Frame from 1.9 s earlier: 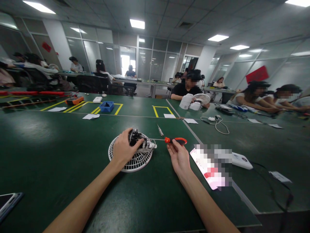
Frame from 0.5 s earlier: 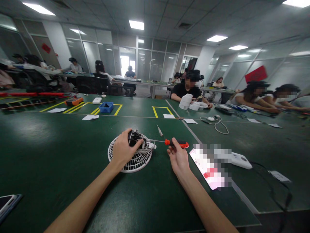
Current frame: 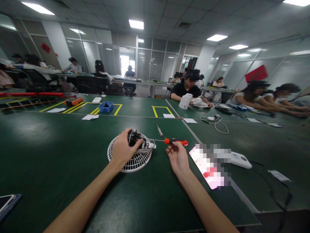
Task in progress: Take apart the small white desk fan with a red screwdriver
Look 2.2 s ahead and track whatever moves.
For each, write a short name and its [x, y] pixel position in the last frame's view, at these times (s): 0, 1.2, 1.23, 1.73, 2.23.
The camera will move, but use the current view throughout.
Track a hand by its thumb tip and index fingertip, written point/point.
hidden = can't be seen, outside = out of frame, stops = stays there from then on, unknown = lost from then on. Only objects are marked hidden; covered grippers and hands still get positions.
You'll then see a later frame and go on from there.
red and black screwdriver: [170, 141] [173, 145] [173, 146] [171, 151] [160, 148]
right hand: [173, 142]/[175, 141] [176, 137]/[176, 144] [177, 137]/[176, 144] [167, 140]/[167, 144] [157, 149]/[159, 138]

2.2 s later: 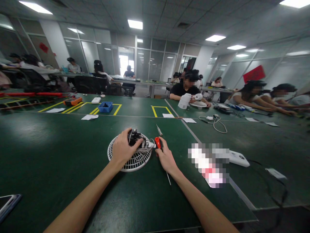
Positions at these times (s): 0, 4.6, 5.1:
right hand: [157, 149]/[158, 137] [158, 156]/[159, 140] [157, 156]/[158, 141]

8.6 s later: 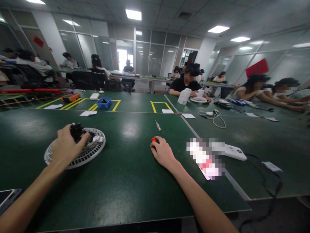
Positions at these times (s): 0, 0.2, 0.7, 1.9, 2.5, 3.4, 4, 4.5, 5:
white fan grille with black motor: hidden [100, 143] [133, 143] stops
red and black screwdriver: [155, 140] [154, 141] [157, 140] hidden [158, 142] [163, 142] [167, 138] stops
right hand: [153, 148]/[150, 148] [152, 148]/[150, 148] [155, 146]/[153, 146] [148, 146]/[146, 145] [161, 143]/[156, 135] [165, 133]/[168, 133] [172, 131]/[175, 133] stops

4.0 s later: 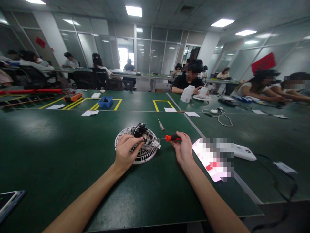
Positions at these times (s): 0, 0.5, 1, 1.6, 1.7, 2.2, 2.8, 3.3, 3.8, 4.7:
white fan grille with black motor: [137, 144] [137, 143] [137, 143] [137, 144] [137, 144] [137, 144] [137, 144] [137, 144] [136, 144] [126, 143]
red and black screwdriver: [171, 138] [171, 137] [171, 138] [168, 135] [168, 134] [161, 134] [156, 138] [159, 136] [165, 133] [165, 140]
left hand: [141, 142]/[143, 139] [141, 142]/[143, 140] [140, 141]/[141, 135] [139, 137]/[136, 131] [139, 136]/[135, 130] [134, 132]/[129, 127] [128, 129]/[124, 125] [135, 133]/[122, 117] [137, 135]/[135, 128] [129, 133]/[124, 126]
right hand: [176, 131]/[180, 133] [177, 130]/[181, 132] [177, 131]/[180, 133] [177, 132]/[180, 130] [177, 132]/[180, 131] [166, 134]/[171, 132] [158, 142]/[161, 136] [162, 140]/[162, 135] [168, 136]/[169, 132] [168, 140]/[168, 139]

